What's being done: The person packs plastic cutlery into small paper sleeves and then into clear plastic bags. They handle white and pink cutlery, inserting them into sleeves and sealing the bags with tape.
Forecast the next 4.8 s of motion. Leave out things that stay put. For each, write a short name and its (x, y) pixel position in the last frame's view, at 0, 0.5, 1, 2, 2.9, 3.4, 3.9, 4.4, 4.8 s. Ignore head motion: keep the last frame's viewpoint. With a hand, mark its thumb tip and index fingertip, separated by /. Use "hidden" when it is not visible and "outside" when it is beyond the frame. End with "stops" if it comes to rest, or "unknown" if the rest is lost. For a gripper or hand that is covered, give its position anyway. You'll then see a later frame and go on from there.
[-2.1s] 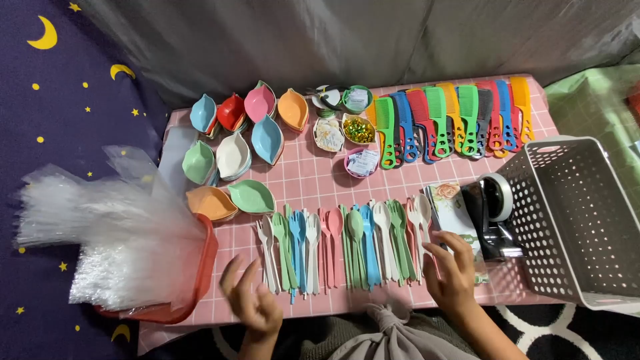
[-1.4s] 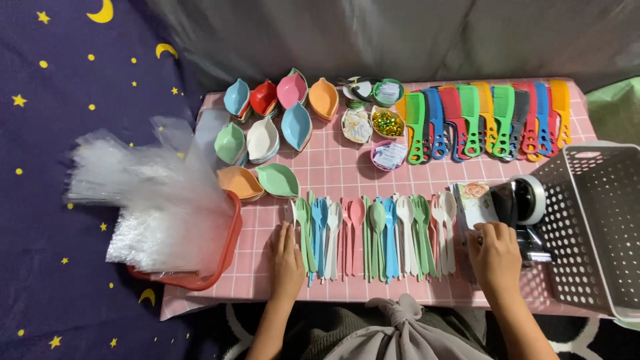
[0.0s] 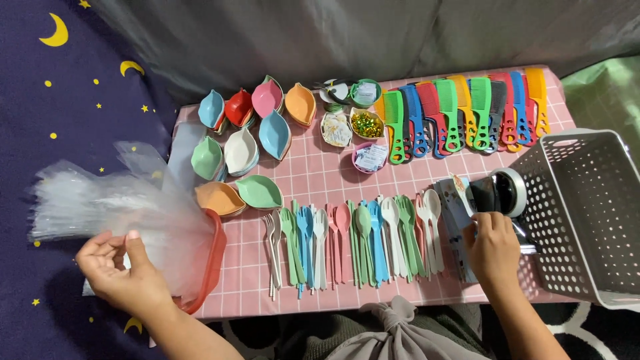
rose-print paper sleeve card: (470, 222) (480, 222) (473, 205) (457, 176) (461, 153) (454, 139) (449, 101) (417, 94) (403, 107)
clear plastic bag: (155, 245) (151, 266) (253, 244) (312, 221) (314, 220) (332, 231) (344, 235) (355, 232) (360, 235)
left hand: (130, 233)/(109, 237) (70, 304)/(72, 299) (246, 240)/(238, 239) (287, 180)/(295, 173) (303, 183)/(310, 180) (334, 196)/(340, 193) (359, 205)/(355, 193) (368, 206)/(367, 194) (374, 209)/(375, 197)
right hand: (474, 224)/(477, 218) (475, 226)/(485, 221) (486, 196)/(458, 194) (467, 178)/(468, 170) (465, 162)/(473, 148) (453, 160)/(461, 142) (437, 133)/(455, 102) (430, 128)/(428, 94) (420, 131)/(411, 100)

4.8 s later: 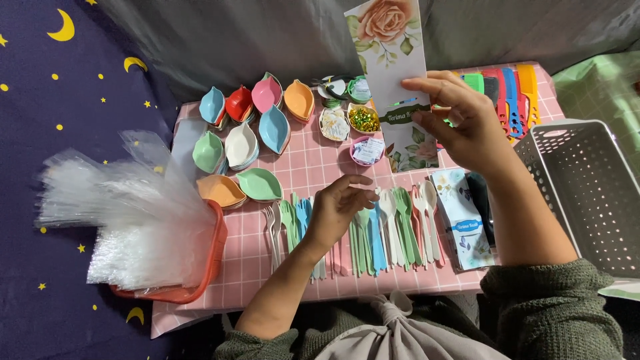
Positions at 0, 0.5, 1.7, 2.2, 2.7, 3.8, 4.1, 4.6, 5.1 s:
rose-print paper sleeve card: (397, 88) (384, 101) (368, 99) (362, 99) (367, 97) (369, 97) (355, 108) (355, 130) (352, 146)
clear plastic bag: (358, 220) (362, 227) (358, 224) (358, 224) (355, 218) (346, 211) (348, 213) (345, 216) (343, 220)
left hand: (372, 194)/(372, 183) (376, 199)/(376, 188) (373, 201)/(376, 194) (374, 193)/(375, 197) (366, 184)/(368, 183) (351, 174)/(354, 174) (323, 158)/(364, 161) (321, 158)/(360, 159) (317, 157)/(370, 164)
right hand: (414, 114)/(405, 83) (404, 129)/(392, 99) (396, 129)/(380, 105) (382, 133)/(371, 106) (377, 131)/(372, 101) (372, 126)/(375, 95) (359, 137)/(363, 102) (355, 158)/(371, 98) (369, 107)/(361, 81)

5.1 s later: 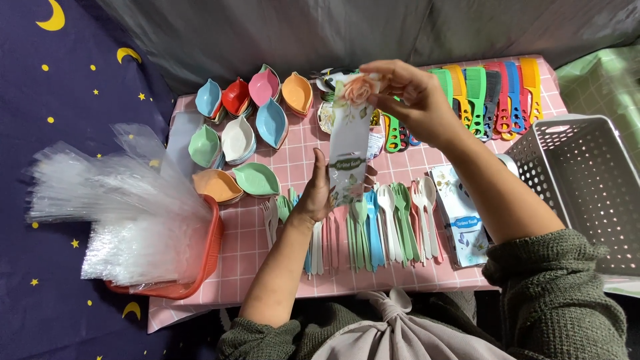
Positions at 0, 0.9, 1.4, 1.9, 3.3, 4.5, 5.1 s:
rose-print paper sleeve card: (351, 140) (353, 161) (332, 155) (314, 152) (327, 157) (353, 164) (351, 167)
clear plastic bag: (342, 216) (348, 227) (336, 223) (323, 220) (332, 224) (349, 228) (348, 230)
white plastic spoon: (432, 215) (432, 215) (432, 215) (432, 215) (520, 265) (371, 136) (358, 165)
left hand: (315, 152)/(369, 159) (327, 155)/(371, 169) (306, 152)/(354, 167) (288, 147)/(339, 159) (303, 153)/(349, 167) (329, 157)/(373, 170) (328, 154)/(371, 173)
right hand: (369, 100)/(361, 73) (384, 121)/(374, 100) (475, 292)/(458, 273) unknown

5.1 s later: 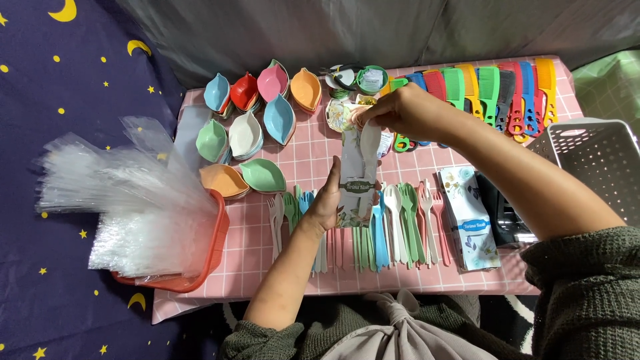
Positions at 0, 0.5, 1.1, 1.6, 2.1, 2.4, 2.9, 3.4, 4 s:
white plastic spoon: (366, 165) (364, 180) (361, 180) (358, 178) (362, 180) (363, 180) (368, 178) (366, 167) (360, 168)
white plastic fork: (428, 221) (428, 221) (429, 221) (437, 187) (409, 111) (396, 112) (378, 129) (365, 143) (356, 166)
left hand: (336, 153)/(379, 173) (333, 158)/(378, 169) (332, 161)/(375, 167) (333, 157)/(369, 167) (342, 158)/(372, 174) (344, 158)/(373, 175) (349, 154)/(381, 170) (346, 145)/(378, 160) (338, 143)/(374, 160)
right hand: (376, 123)/(360, 119) (402, 137)/(399, 136) (425, 193)/(428, 189) (444, 150)/(446, 149) (436, 80)/(443, 80) (423, 81)/(430, 82) (392, 90)/(394, 91) (375, 108)/(372, 105) (365, 129)/(358, 126)

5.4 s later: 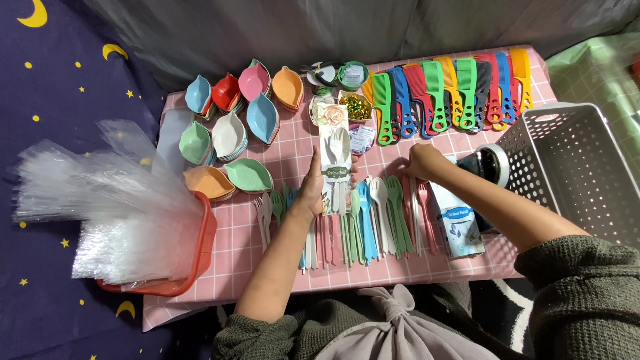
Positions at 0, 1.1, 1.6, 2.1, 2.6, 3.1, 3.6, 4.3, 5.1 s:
rose-print paper sleeve card: (335, 158) (332, 158) (337, 156) (346, 159) (351, 162) (352, 163) (348, 161) (345, 162) (345, 156)
clear plastic bag: (336, 220) (333, 219) (339, 218) (345, 219) (345, 222) (347, 223) (345, 222) (347, 222) (345, 163)
white plastic spoon: (341, 167) (338, 166) (342, 163) (351, 167) (356, 170) (355, 171) (352, 170) (349, 171) (350, 163)
white plastic fork: (335, 171) (333, 169) (337, 167) (346, 170) (351, 174) (350, 174) (348, 173) (345, 173) (345, 165)
pair of white chopsticks: (415, 212) (409, 132) (404, 128) (381, 72) (342, 101) (339, 124) (333, 144) (331, 162) (332, 159)
left hand: (315, 145)/(356, 158) (310, 146)/(352, 158) (317, 144)/(359, 155) (327, 146)/(367, 160) (330, 152)/(371, 162) (330, 148)/(371, 161) (325, 141)/(367, 155) (325, 140)/(363, 150) (314, 113)/(361, 122)
right hand: (405, 173)/(412, 169) (420, 111)/(423, 99) (409, 116)/(413, 100) (400, 33)/(410, 11) (343, 64)/(339, 47) (341, 83)/(336, 71) (330, 113)/(327, 96) (341, 112)/(332, 105) (343, 113)/(339, 113)

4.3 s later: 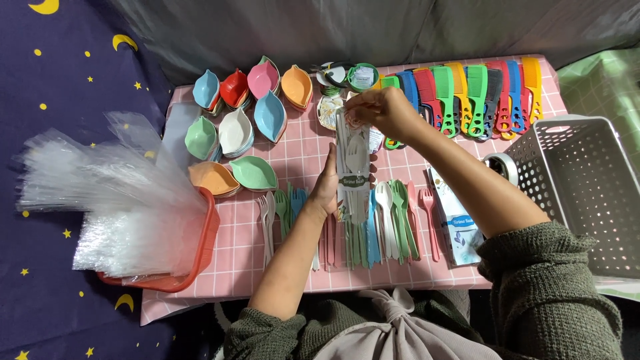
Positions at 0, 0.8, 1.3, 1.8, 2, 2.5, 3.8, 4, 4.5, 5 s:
rose-print paper sleeve card: (354, 163) (355, 157) (362, 128) (361, 135) (360, 135) (359, 134) (326, 128) (322, 129) (321, 134) (321, 138)
clear plastic bag: (353, 224) (355, 164) (361, 126) (361, 131) (360, 132) (359, 134) (320, 125) (319, 128) (321, 134) (321, 138)
white plastic spoon: (358, 172) (360, 164) (364, 141) (362, 147) (362, 147) (359, 148) (336, 135) (332, 134) (330, 137) (329, 140)
white plastic fork: (353, 174) (355, 166) (359, 143) (357, 149) (357, 149) (355, 149) (331, 137) (327, 135) (326, 138) (325, 142)
pair of white chopsticks: (343, 163) (344, 159) (351, 132) (349, 140) (349, 140) (347, 141) (324, 142) (322, 142) (322, 147) (321, 151)
left hand: (335, 140)/(372, 152) (326, 113)/(373, 124) (361, 166)/(360, 147) (357, 169)/(361, 155) (358, 170)/(360, 157) (354, 170)/(354, 159) (301, 121)/(289, 108) (288, 118)/(281, 110) (276, 123)/(280, 117) (273, 131)/(279, 121)
right hand: (353, 113)/(344, 105) (357, 114)/(353, 114) (378, 67)/(382, 64) (368, 107)/(376, 96) (368, 111)/(371, 102) (361, 127)/(356, 121) (382, 149)/(367, 156) (382, 166)/(376, 162) (379, 166)/(378, 160) (376, 169)/(378, 158)

